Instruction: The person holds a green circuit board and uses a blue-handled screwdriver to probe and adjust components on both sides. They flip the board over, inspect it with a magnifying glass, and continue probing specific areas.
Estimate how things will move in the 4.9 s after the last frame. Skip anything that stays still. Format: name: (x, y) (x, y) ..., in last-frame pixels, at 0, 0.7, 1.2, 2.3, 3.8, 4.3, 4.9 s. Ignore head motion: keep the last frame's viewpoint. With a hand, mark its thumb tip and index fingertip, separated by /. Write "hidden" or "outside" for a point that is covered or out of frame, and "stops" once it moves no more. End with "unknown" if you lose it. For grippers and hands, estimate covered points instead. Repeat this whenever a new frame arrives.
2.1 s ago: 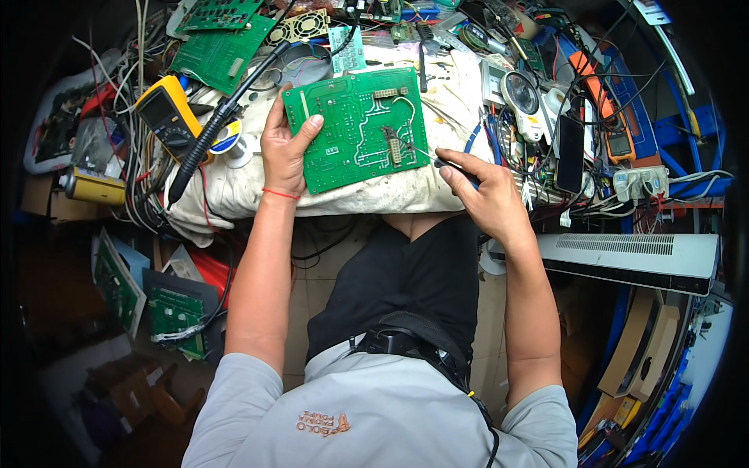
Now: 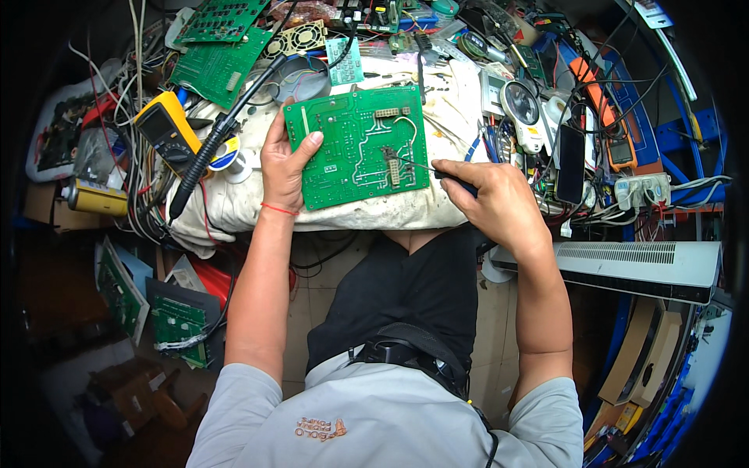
blue-handled screwdriver: (445, 175) (418, 167) (488, 167) hidden hidden hidden hidden
metal tweezers: (439, 126) (439, 126) (439, 126) (442, 164) (425, 152) (434, 149) (434, 147)
right hand: (449, 183)/(444, 166) (417, 174)/(414, 162) (502, 180)/(505, 162) (443, 149)/(452, 142) (400, 156)/(397, 148) (405, 154)/(405, 146) (405, 153)/(405, 146)

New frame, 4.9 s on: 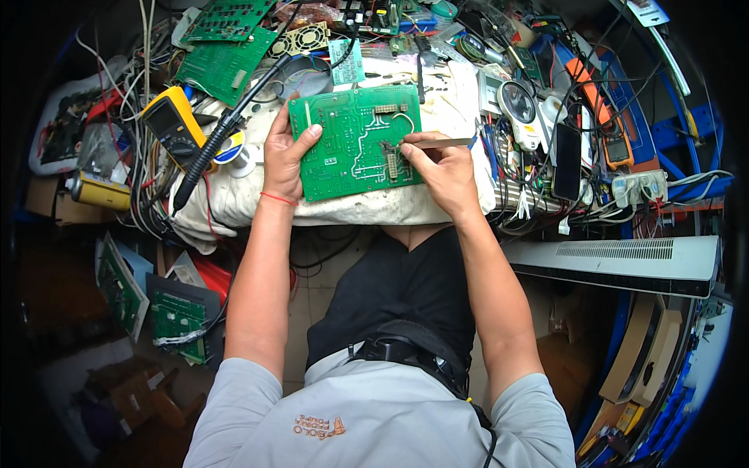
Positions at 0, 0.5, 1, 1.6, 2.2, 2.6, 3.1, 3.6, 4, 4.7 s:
metal tweezers: (433, 144) (429, 141) (430, 145) (433, 146) (430, 149) (429, 162) (432, 159) (432, 157) (427, 157) (434, 159)

